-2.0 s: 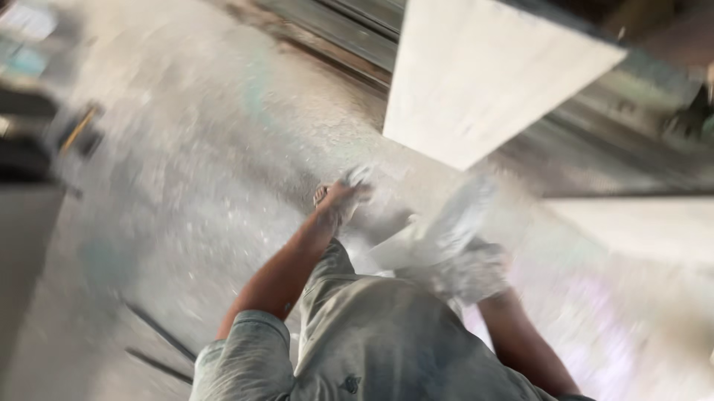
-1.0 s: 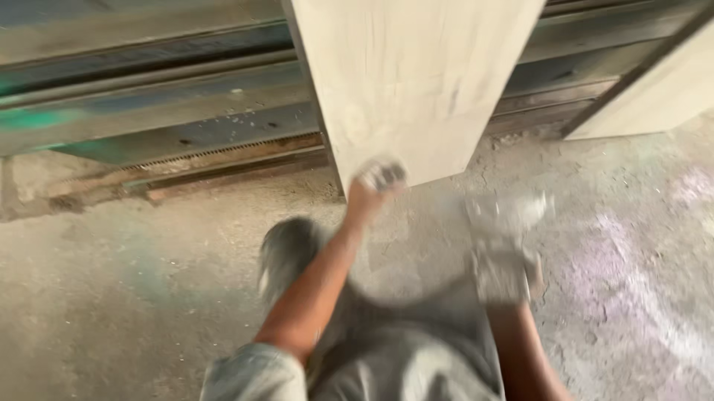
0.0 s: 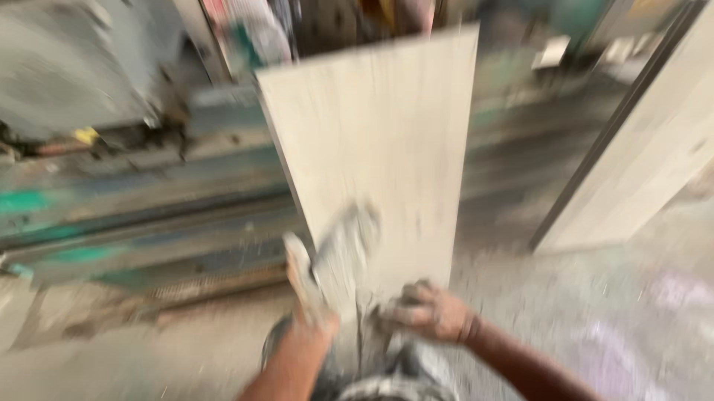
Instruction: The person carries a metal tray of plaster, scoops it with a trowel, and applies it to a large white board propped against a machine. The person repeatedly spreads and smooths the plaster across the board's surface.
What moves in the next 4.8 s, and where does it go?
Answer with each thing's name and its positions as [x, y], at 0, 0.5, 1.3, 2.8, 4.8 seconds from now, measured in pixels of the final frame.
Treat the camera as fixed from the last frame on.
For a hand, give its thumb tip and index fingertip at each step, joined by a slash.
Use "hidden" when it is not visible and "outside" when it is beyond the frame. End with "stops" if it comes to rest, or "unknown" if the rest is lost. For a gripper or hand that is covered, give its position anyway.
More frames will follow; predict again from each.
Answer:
wide plaster-covered metal trowel: [363, 306] [427, 266] [367, 316] hidden hidden
left hand: [284, 232]/[357, 201] [367, 191]/[424, 173] [346, 235]/[371, 233] [253, 301]/[301, 280] [273, 280]/[309, 264]
right hand: [400, 315]/[387, 307] [435, 291]/[434, 270] [384, 316]/[374, 293] unknown

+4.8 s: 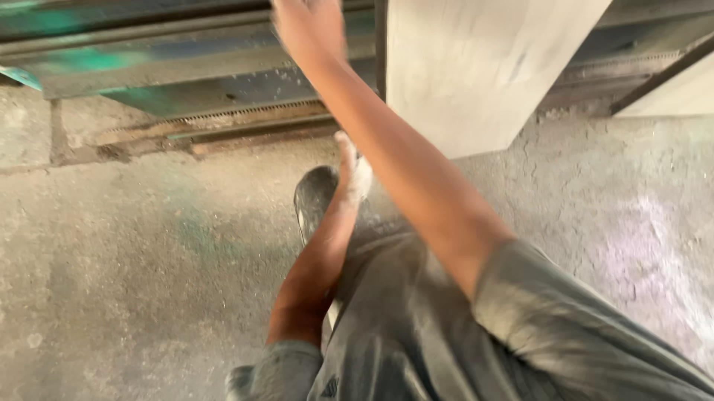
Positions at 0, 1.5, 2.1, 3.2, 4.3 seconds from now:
wide plaster-covered metal trowel: hidden [444, 27] [386, 82] outside [602, 86]
left hand: [343, 142]/[378, 128] [425, 189]/[443, 172] [414, 188]/[432, 169] [448, 147]/[460, 145] [436, 173]/[449, 165]
right hand: [286, 34]/outside [407, 42]/[458, 21] [405, 114]/[387, 77] outside [588, 121]/[585, 95]

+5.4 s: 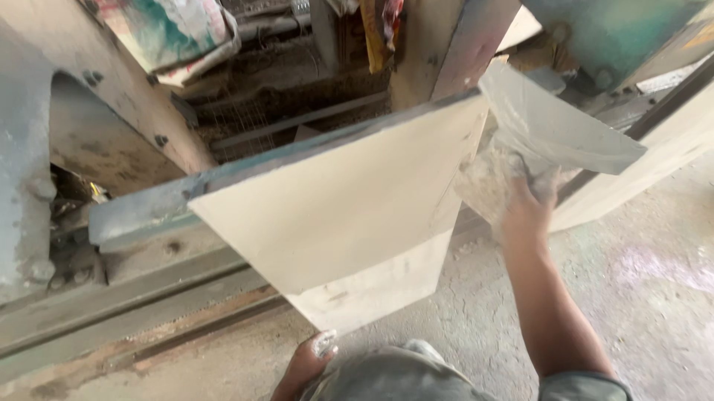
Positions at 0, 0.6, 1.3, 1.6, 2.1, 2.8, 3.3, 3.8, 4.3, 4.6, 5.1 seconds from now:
wide plaster-covered metal trowel: [535, 139] [287, 270] outside [384, 358] [260, 219] [506, 123] [494, 254] outside outside [387, 376] [376, 378]
left hand: [335, 353]/[332, 336] outside/[238, 399] outside/[344, 362] outside/[288, 382] outside/[332, 367] [317, 294]/[334, 286] [333, 320]/[351, 288] [332, 365]/[366, 322] outside/[339, 370] outside/[351, 365] [348, 344]/[356, 310]
right hand: [514, 166]/[543, 144] [305, 295]/[283, 290] outside [391, 357]/[379, 347] [307, 256]/[276, 238] [528, 170]/[511, 142] [493, 277]/[496, 251] outside outside [392, 398]/[377, 376] [422, 365]/[403, 363]

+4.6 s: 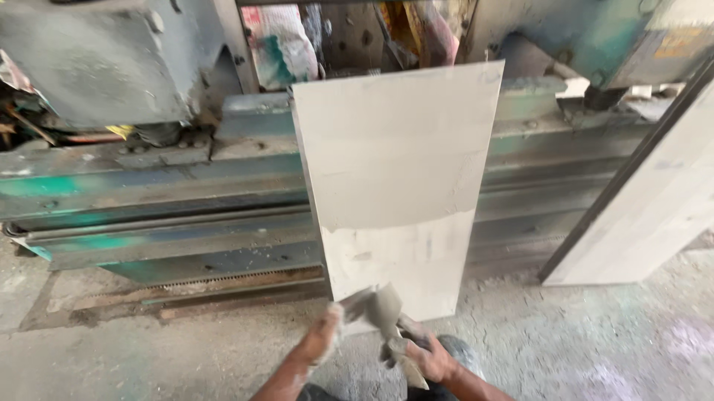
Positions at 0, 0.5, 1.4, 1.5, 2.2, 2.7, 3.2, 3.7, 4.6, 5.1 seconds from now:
wide plaster-covered metal trowel: [394, 329] [382, 342] [297, 242] [259, 249] [357, 282] [336, 174] [510, 156] [505, 226] [381, 330] [383, 363]
left hand: [324, 299]/[364, 287] [362, 307]/[376, 280] [310, 351]/[294, 338] [277, 337]/[276, 331] [217, 277]/[260, 239] [328, 318]/[362, 309] [306, 332]/[344, 325] [387, 253]/[416, 240] [331, 296]/[381, 280] [342, 305]/[381, 297]
right hand: [395, 346]/[384, 331] [430, 338]/[412, 335] [272, 247]/[308, 242] [257, 267]/[276, 247] [371, 282]/[380, 290] [363, 202]/[350, 193] [538, 180]/[519, 168] [509, 256]/[517, 235] [401, 359]/[383, 341] [389, 376]/[374, 373]

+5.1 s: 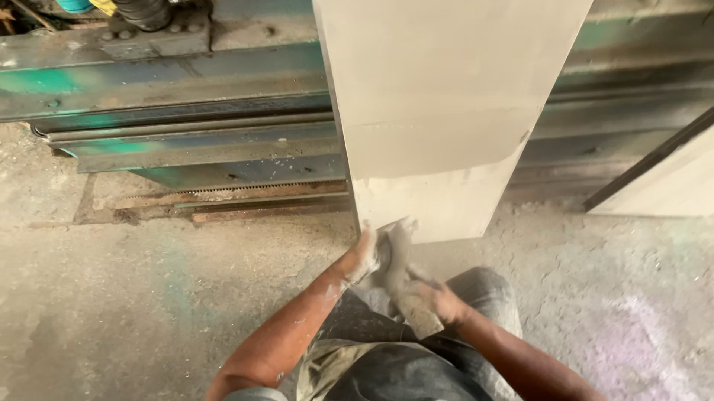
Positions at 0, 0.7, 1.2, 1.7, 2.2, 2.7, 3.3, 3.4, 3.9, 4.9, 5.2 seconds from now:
wide plaster-covered metal trowel: [404, 278] [482, 168] [299, 189] [509, 135] [483, 194] [373, 273] [383, 127] [400, 123] [601, 118] [396, 235] [374, 297]
left hand: [365, 225]/[407, 217] [250, 298]/[278, 294] [300, 272]/[310, 273] [307, 298]/[297, 265] [378, 234]/[389, 214] [291, 197]/[343, 179] [339, 238]/[376, 228] [348, 233]/[381, 225] [368, 227]/[405, 225] [337, 231]/[397, 218] [282, 211]/[342, 187]
right hand: [408, 290]/[393, 286] [465, 176]/[486, 176] [294, 206]/[316, 191] [495, 175]/[501, 145] [479, 224]/[482, 195] [390, 264]/[374, 249] [407, 160]/[395, 145] [430, 161]/[417, 142] [592, 159]/[600, 129] [420, 256]/[401, 236] [394, 306]/[376, 285]

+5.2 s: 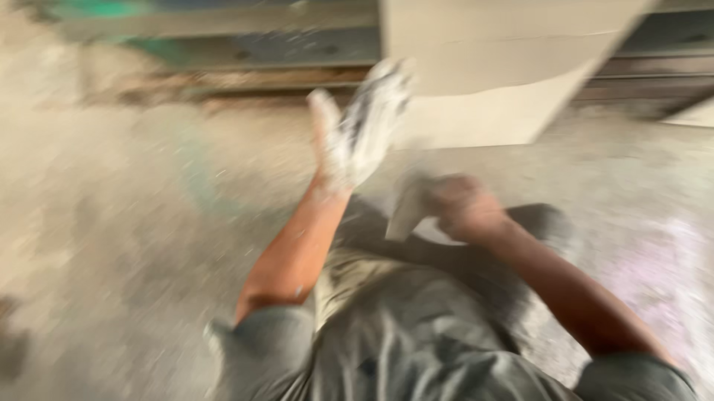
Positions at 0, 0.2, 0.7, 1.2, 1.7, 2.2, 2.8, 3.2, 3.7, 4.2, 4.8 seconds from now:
wide plaster-covered metal trowel: [413, 206] [466, 173] [411, 181] [571, 93] [343, 92] [406, 155] [423, 42] [643, 39] [593, 106] [451, 188] [564, 132]
left hand: [317, 100]/[392, 72] [364, 124]/[428, 112] [359, 114]/[373, 105] [230, 225]/[253, 231] [268, 164]/[302, 153] [347, 114]/[396, 74] [342, 128]/[387, 118] [379, 131]/[422, 130] [474, 87]/[519, 82] [455, 73]/[464, 64] [449, 104]/[492, 101]
right hand: [433, 217]/[417, 194] [457, 193]/[449, 172] [448, 180]/[421, 174] [539, 101]/[563, 102] [324, 99]/[357, 81] [419, 163]/[399, 155] [452, 90]/[440, 72] [637, 84]/[640, 53] [589, 148]/[598, 109] [484, 202]/[453, 185] [550, 189]/[570, 153]

